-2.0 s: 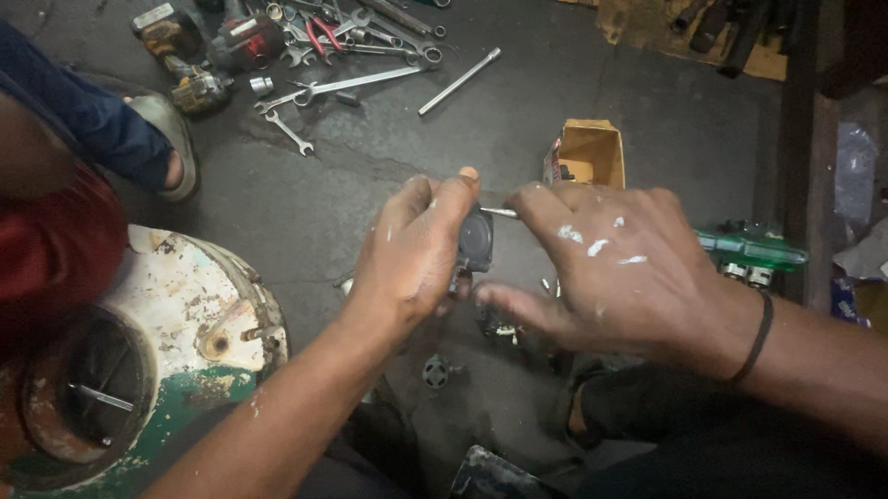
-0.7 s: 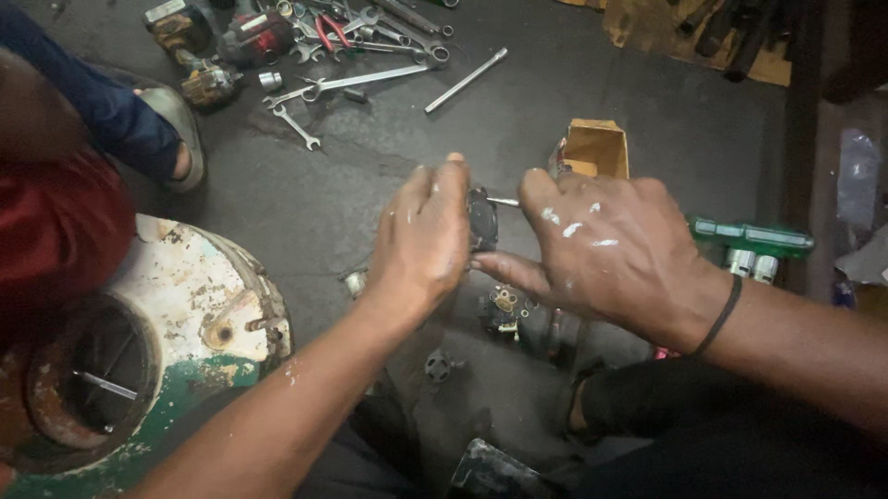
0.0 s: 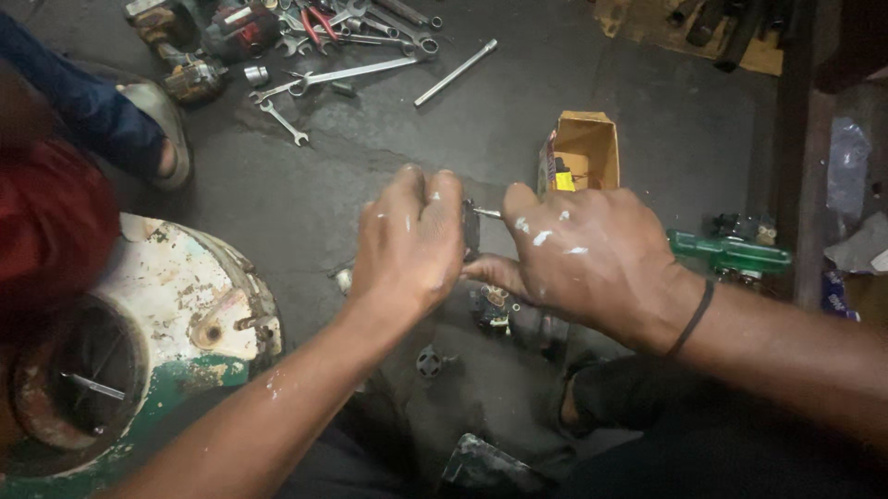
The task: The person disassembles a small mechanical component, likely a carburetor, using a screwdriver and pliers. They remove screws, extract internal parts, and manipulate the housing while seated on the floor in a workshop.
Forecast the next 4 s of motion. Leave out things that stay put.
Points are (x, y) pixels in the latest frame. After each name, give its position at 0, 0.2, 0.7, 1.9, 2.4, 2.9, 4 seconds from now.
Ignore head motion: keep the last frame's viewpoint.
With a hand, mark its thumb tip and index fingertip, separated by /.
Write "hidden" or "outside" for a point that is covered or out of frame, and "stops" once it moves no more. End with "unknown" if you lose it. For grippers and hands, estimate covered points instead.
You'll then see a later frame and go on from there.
dark plastic pump housing: (468, 231) (468, 232) (464, 241) (459, 265) (444, 221) (452, 224) (432, 190)
green-handled flat screwdriver: (635, 237) (631, 245) (616, 246) (602, 245) (608, 250) hidden (558, 254)
left hand: (448, 194)/(437, 199) (442, 186)/(432, 206) (434, 188)/(426, 214) (445, 208)/(429, 229) (485, 211)/(442, 225) (491, 236)/(452, 205) (462, 171)/(449, 163)
right hand: (468, 270)/(537, 224) (472, 276)/(538, 236) (470, 290)/(521, 243) (462, 314)/(513, 262) (465, 296)/(498, 221) (488, 297)/(509, 240) (516, 237)/(530, 270)

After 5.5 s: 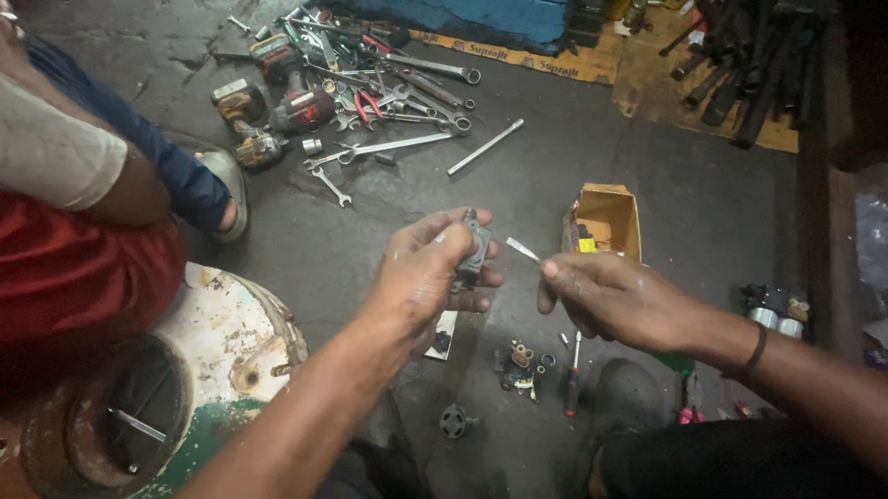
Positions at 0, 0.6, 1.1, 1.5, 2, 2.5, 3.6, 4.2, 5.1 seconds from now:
dark plastic pump housing: (470, 252) (461, 252) (472, 263) (475, 263) (480, 268) (476, 255) (490, 275) (492, 280) (475, 271)
green-handled flat screwdriver: (601, 305) (584, 312) (605, 293) (622, 290) (604, 307) (604, 311) (611, 325) (606, 324) (599, 322)
left hand: (471, 239)/(482, 220) (432, 223)/(505, 231) (447, 226)/(518, 245) (473, 253)/(495, 235) (485, 257)/(484, 226) (498, 275)/(480, 231) (539, 282)/(490, 242) (535, 287)/(492, 249) (523, 282)/(476, 241)
right hand: (553, 267)/(549, 314) (534, 310)/(553, 312) (552, 297)/(568, 285) (576, 289)/(595, 280) (559, 300)/(549, 279) (544, 302)/(546, 283) (548, 297)/(574, 316) (543, 299)/(579, 334) (530, 293)/(557, 342)

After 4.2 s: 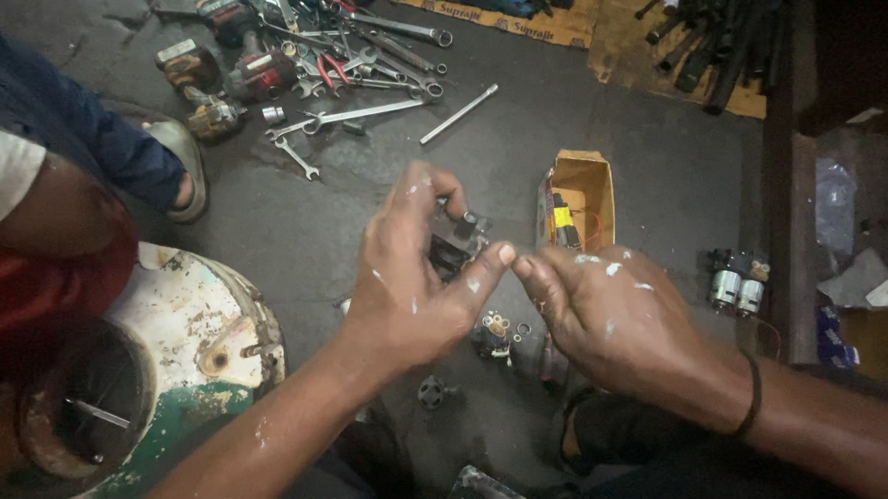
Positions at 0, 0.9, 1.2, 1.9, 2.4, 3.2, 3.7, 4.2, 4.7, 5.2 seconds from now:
dark plastic pump housing: (458, 245) (440, 237) (443, 243) (449, 258) (465, 257) (465, 242) (469, 243) (467, 248) (461, 249) (462, 254)
green-handled flat screwdriver: (577, 288) (570, 287) (570, 292) hidden hidden (586, 275) (606, 260) (609, 258) (607, 270) (606, 272)
round grey diaphragm disc: hidden hidden hidden hidden hidden (498, 250) (531, 228) (534, 242) (573, 268) (577, 271)
left hand: (504, 251)/(457, 212) (491, 247)/(441, 205) (491, 253)/(441, 216) (502, 289)/(465, 229) (507, 304)/(487, 221) (497, 214)/(470, 199) (434, 167)/(470, 203) (441, 171)/(471, 205) (447, 170)/(465, 206) (460, 176)/(469, 210)
right hand: (514, 265)/(550, 300) (500, 259)/(528, 309) (503, 264)/(522, 307) (511, 293)/(540, 321) (527, 315)/(557, 357) (520, 256)/(538, 271) (544, 235)/(555, 248) (545, 244)/(543, 249) (561, 274)/(550, 283) (561, 278)/(549, 282)

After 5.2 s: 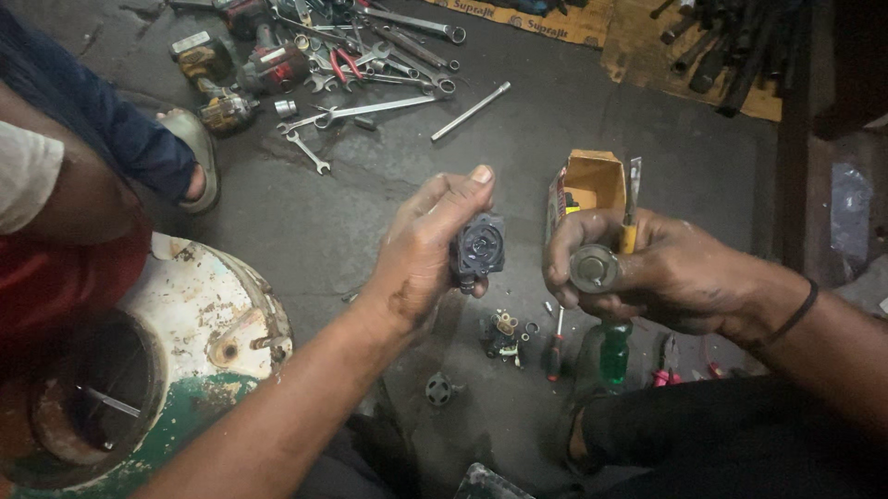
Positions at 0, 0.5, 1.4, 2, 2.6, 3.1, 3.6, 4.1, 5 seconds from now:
dark plastic pump housing: (479, 249) (477, 252) (487, 223) (467, 227) (500, 279) (509, 283) (510, 285) (510, 285) (499, 248)
green-handled flat screwdriver: (624, 270) (627, 263) (668, 219) (649, 233) (633, 248) (627, 234) (618, 247) (625, 241) (652, 228)
round grey diaphragm disc: (594, 269) (555, 260) (590, 199) (566, 218) (547, 238) (549, 237) (549, 242) (552, 243) (570, 208)
left hand: (479, 170)/(485, 205) (473, 173)/(482, 210) (498, 243)/(488, 187) (452, 198)/(461, 187) (534, 221)/(529, 230) (536, 228)/(526, 241) (535, 229)/(528, 243) (537, 233)/(532, 248) (501, 186)/(523, 199)
right hand: (578, 276)/(565, 280) (579, 254)/(565, 257) (611, 206)/(604, 209) (589, 220)/(586, 231) (561, 237)/(566, 240) (556, 253)/(559, 214) (545, 280)/(545, 226) (547, 257)/(544, 233) (563, 250)/(567, 190)

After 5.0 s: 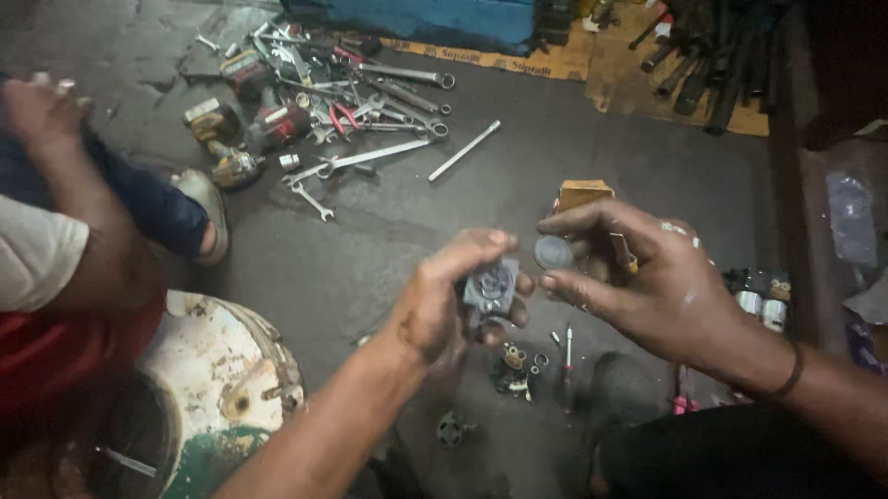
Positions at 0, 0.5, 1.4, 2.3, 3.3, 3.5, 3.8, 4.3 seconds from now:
dark plastic pump housing: (491, 292) (475, 280) (438, 255) (447, 247) (445, 260) (449, 261) (463, 269) (474, 275)
green-handled flat screwdriver: (633, 268) (611, 344) (645, 257) (608, 281) (622, 267) stops
round grey diaphragm disc: (554, 252) (561, 234) (573, 204) (539, 283) (546, 267) (545, 266) (548, 255) (538, 267)
left hand: (487, 236)/(511, 244) (459, 224)/(475, 225) (416, 202)/(448, 213) (423, 207)/(452, 205) (428, 194)/(454, 235) (432, 196)/(453, 232) (450, 209)/(467, 235) (472, 229)/(477, 216)
right hand: (551, 292)/(549, 235) (527, 371)/(518, 321) (601, 202)/(582, 197) (534, 320)/(513, 270) (543, 304)/(532, 246) (545, 301)/(534, 243) (547, 283)/(532, 236) (539, 295)/(530, 248)

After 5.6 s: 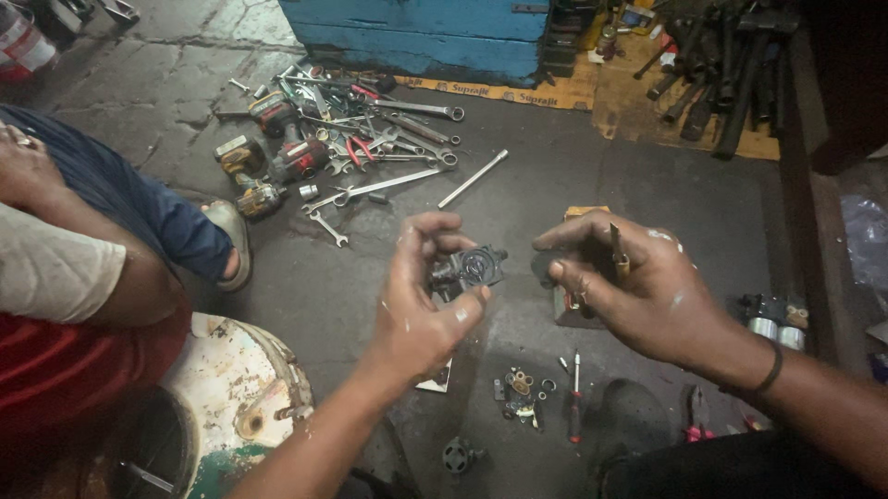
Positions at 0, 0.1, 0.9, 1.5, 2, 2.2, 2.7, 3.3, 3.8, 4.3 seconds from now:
dark plastic pump housing: (469, 270) (469, 272) (440, 267) (421, 264) (450, 266) (451, 294) (477, 352) (475, 349) (470, 328) (465, 324)
green-handled flat screwdriver: (624, 270) (623, 270) (635, 252) (629, 251) (632, 275) (634, 286) (602, 312) (615, 329) hidden hidden
round grey diaphragm disc: (545, 266) (545, 266) (558, 253) (556, 257) (551, 274) (550, 282) (529, 304) (523, 307) hidden hidden
left hand: (480, 292)/(453, 223) (482, 299)/(455, 228) (431, 300)/(418, 237) (436, 282)/(419, 218) (457, 285)/(444, 247) (442, 272)/(459, 252) (500, 309)/(500, 305) (488, 282)/(503, 300) (478, 266)/(485, 286) (479, 266)/(480, 287)
right hand: (553, 274)/(541, 250) (556, 274)/(542, 254) (569, 248)/(558, 234) (568, 257)/(560, 231) (559, 280)/(566, 268) (571, 288)/(572, 275) (537, 324)/(532, 304) (541, 327)/(543, 326) unknown

